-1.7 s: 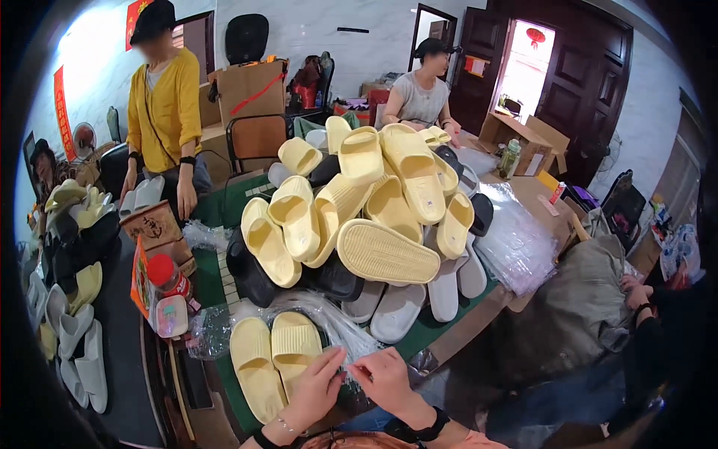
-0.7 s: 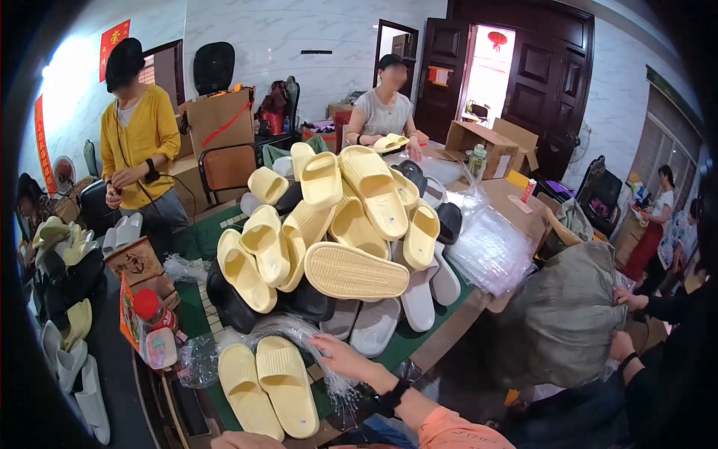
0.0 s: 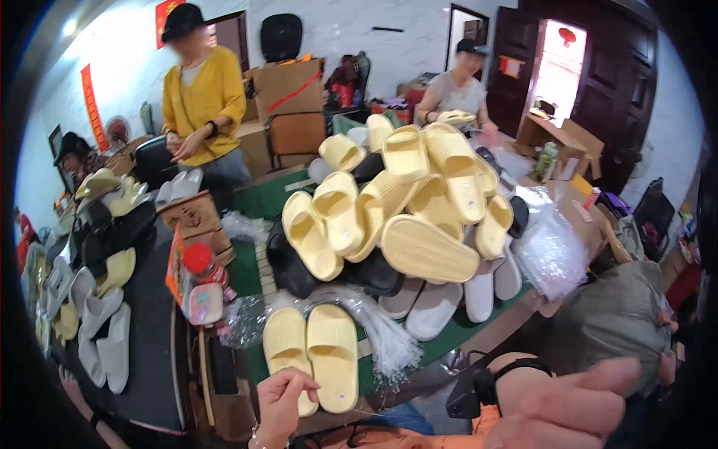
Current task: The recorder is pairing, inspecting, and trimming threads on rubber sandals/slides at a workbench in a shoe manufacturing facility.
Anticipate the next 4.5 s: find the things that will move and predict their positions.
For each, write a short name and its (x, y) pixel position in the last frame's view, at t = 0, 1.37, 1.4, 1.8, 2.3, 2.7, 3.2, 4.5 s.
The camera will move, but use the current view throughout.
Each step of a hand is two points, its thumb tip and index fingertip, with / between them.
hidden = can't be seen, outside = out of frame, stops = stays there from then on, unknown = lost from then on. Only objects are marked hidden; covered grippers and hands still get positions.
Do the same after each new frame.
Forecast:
thin white plastic loop tie: (353, 412) (302, 392) (301, 389) (303, 378) (306, 365) (308, 354) (353, 373) hidden
left hand: (299, 377)/(312, 386) (289, 363)/(287, 365) (281, 355)/(278, 360) (285, 317)/(282, 322) (284, 318)/(282, 323) (269, 297)/(273, 305) (300, 310)/(298, 314) (319, 318)/(318, 319)
right hand: outside (313, 395)/(307, 404) (313, 396)/(306, 404) (281, 360)/(276, 362) (275, 354)/(273, 363) (348, 388)/(344, 391) (378, 382)/(377, 382) (302, 363)/(316, 357)

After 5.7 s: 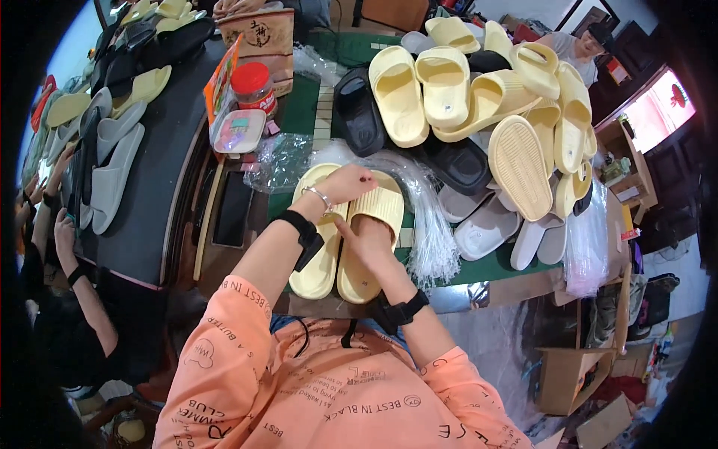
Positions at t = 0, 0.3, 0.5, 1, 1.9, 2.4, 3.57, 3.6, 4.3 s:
left hand: (375, 185)/(372, 186) (378, 183)/(373, 186) (375, 183)/(368, 187) (369, 187)/(362, 191) (351, 153)/(355, 161) (360, 167)/(362, 155) (337, 152)/(341, 157) (334, 150)/(339, 155) (349, 161)/(355, 160)
right hand: (338, 223)/(355, 223) (369, 241)/(367, 222) (371, 237)/(366, 222) (351, 227)/(351, 215) (342, 209)/(345, 194) (376, 159)/(371, 160) (354, 156)/(355, 159) (355, 155)/(356, 159) (359, 169)/(357, 170)

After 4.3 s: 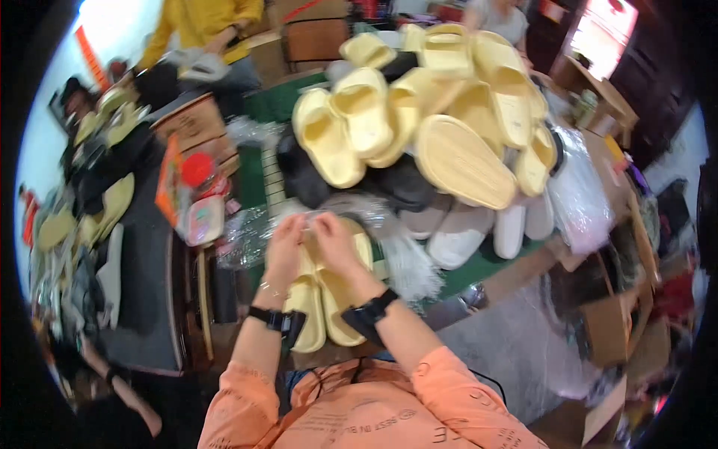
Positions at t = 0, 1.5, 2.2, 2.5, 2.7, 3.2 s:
pale yellow slide sandal (left foot): (304, 294) (304, 294) (304, 294) (304, 294) (304, 294) (285, 288)
pale yellow slide sandal (right foot): (341, 290) (341, 290) (341, 290) (341, 290) (341, 290) (337, 268)
thin white plastic loop tie: (307, 222) hidden hidden (323, 227) hidden hidden
left hand: (301, 219)/(308, 216) (288, 220)/(292, 217) (310, 230)/(315, 229) (319, 227)/(325, 228) (303, 229)/(310, 227) (253, 227)/(248, 207)
right hand: (314, 222)/(313, 223) (295, 224)/(298, 227) (322, 228)/(322, 230) (327, 226)/(327, 228) (317, 252)/(320, 242) (298, 302)/(298, 281)

